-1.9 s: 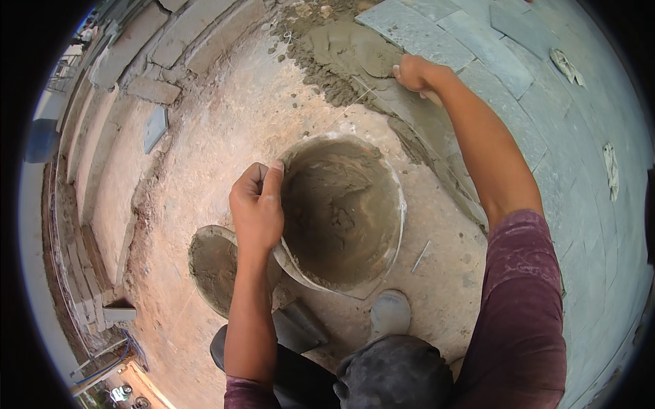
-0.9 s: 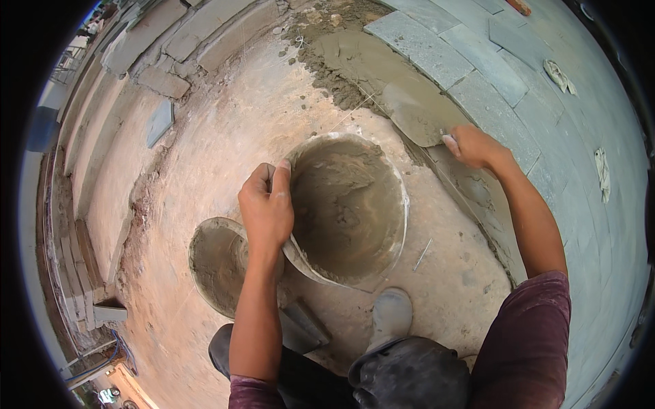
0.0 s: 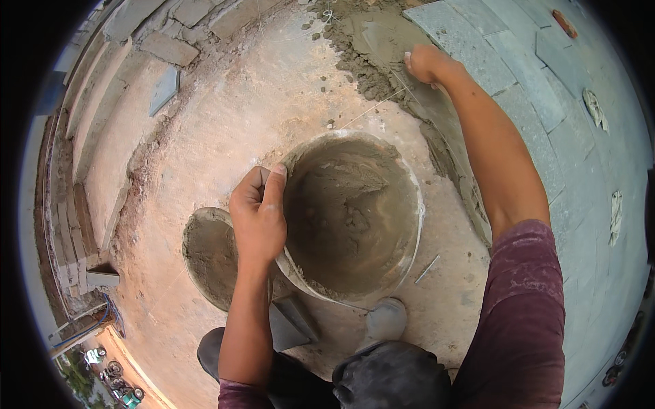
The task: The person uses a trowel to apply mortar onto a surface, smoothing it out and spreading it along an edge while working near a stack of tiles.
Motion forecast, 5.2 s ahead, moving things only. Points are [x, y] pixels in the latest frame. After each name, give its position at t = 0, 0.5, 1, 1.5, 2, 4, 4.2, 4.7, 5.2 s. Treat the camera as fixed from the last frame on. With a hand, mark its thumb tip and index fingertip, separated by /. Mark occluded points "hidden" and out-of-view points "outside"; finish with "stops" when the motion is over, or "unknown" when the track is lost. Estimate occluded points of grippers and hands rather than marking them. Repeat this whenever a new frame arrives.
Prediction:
wooden-handled trowel: [403, 57] [404, 54] [427, 44] [371, 50] [369, 69] [429, 62] [463, 97] [374, 246] [366, 255]
white-rimmed mortar bucket with wire handle: [349, 217] [351, 217] [355, 217] [357, 217] [354, 217] [356, 221] [349, 221] [339, 230] [328, 238]
left hand: [279, 166]/[273, 200] [286, 165]/[280, 195] [292, 163]/[288, 192] [296, 167]/[290, 197] [297, 167]/[292, 197] [295, 167]/[291, 196] [281, 166]/[276, 199] [259, 203]/[254, 220] [241, 216]/[233, 226]
right hand: [406, 53]/[423, 72] [410, 61]/[425, 71] [428, 48]/[446, 63] [362, 64]/[374, 61] [367, 85]/[372, 80] [448, 69]/[456, 84] [484, 113]/[490, 121] [406, 281]/[412, 262] [389, 292]/[401, 274]

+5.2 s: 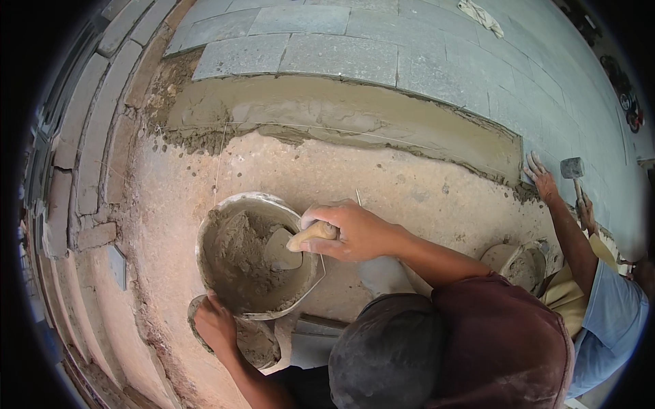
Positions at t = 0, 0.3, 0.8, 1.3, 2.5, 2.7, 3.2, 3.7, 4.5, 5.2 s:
white-rimmed mortar bucket with wire handle: [259, 256] [261, 259] [258, 255] [256, 259] [266, 264] [246, 270] [252, 262] [251, 272] stops
left hand: [209, 292]/[214, 305] [205, 294]/[210, 304] [207, 295]/[212, 309] [213, 296]/[219, 311] [236, 305]/[230, 316] [237, 306]/[227, 316] [259, 307]/[246, 315] outside outside outside
right hand: [304, 249]/[310, 231] [310, 254]/[310, 227] [345, 229]/[344, 228] [337, 258]/[342, 237] [346, 253]/[357, 207] outside/[293, 361] [281, 355]/[259, 314] [379, 397]/[399, 361] outside outside

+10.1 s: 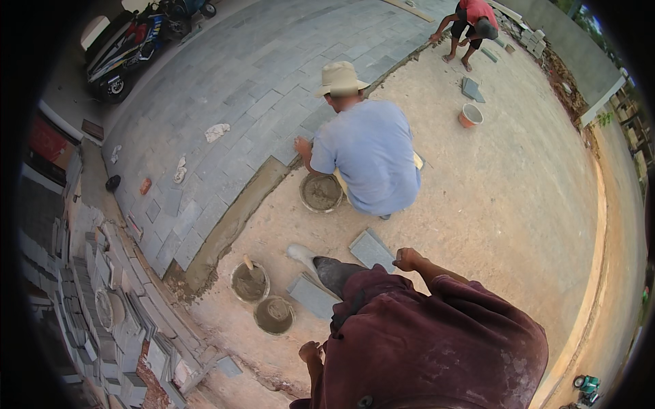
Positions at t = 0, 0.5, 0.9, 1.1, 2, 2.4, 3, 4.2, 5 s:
left hand: [322, 346]/[317, 341] [319, 347]/[313, 344] [324, 351]/[318, 347] [319, 352]/[316, 347] [321, 347]/[316, 343] [322, 348]/[316, 347] [324, 347]/[319, 344] [322, 341]/[320, 339] [332, 341]/[333, 340]
right hand: [392, 264]/[400, 259] [388, 263]/[396, 258] [396, 264]/[403, 260] [386, 262]/[393, 256] [393, 262]/[400, 258] [390, 262]/[398, 257] [391, 263]/[399, 258] [392, 260]/[400, 257] [390, 242]/[397, 240]

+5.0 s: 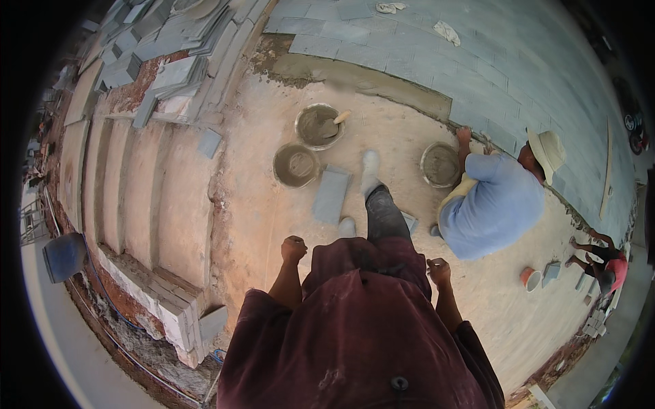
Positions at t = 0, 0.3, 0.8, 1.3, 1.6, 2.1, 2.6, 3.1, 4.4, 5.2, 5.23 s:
wooden-handled trowel: [335, 122] [335, 122] [335, 122] [335, 122] [335, 122] [335, 122] [335, 122] [321, 114] [346, 235] stops
white-rimmed mortar bucket with wire handle: [319, 127] [319, 127] [319, 127] [319, 127] [319, 127] [319, 127] [319, 127] [321, 131] [354, 248] stops
left hand: [302, 242]/[303, 242] [282, 248]/[283, 247] [251, 237]/[254, 237] [226, 219]/[227, 219] [218, 222]/[220, 222] [243, 229]/[245, 230] [273, 283]/[272, 287] [251, 290]/[251, 295] [196, 263]/[198, 262] [272, 220]/[274, 216] [283, 216]/[284, 213]
right hand: [426, 260]/[428, 265] [420, 238]/[423, 244] [402, 198]/[407, 202] [358, 257]/[361, 262] [351, 274]/[354, 279] [368, 196]/[369, 202] [330, 125]/[346, 129] [319, 128]/[323, 134] [317, 255]/[325, 256] [383, 231]/[379, 230] [387, 225]/[383, 222]

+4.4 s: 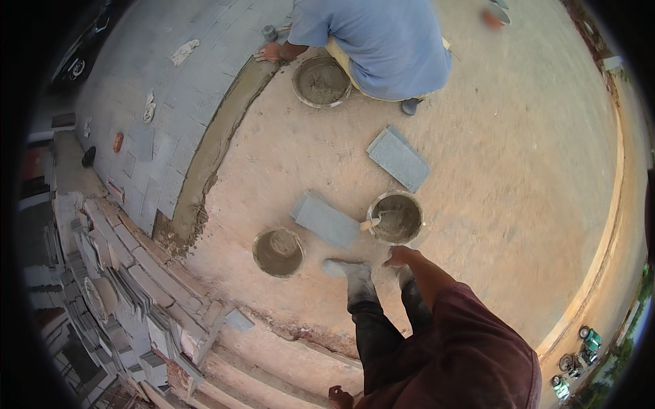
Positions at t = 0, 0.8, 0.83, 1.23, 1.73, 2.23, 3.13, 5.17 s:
gray bucket full of mortar: [321, 82] [321, 82] [321, 82] [321, 82] [324, 123] [332, 163] [313, 167] [269, 163]
left hand: [337, 387]/[337, 386] [312, 312]/[310, 308] [312, 299]/[309, 296] [339, 241]/[332, 232] [339, 237]/[332, 229] [353, 244]/[348, 237] [349, 235]/[344, 233] [339, 332]/[340, 332]
right hand: [384, 264]/[392, 252] [381, 177]/[379, 181] [375, 169]/[372, 172] [341, 97]/[343, 96] [342, 147]/[344, 143] [352, 185]/[354, 184] [342, 141]/[350, 142] [467, 254]/[470, 253]

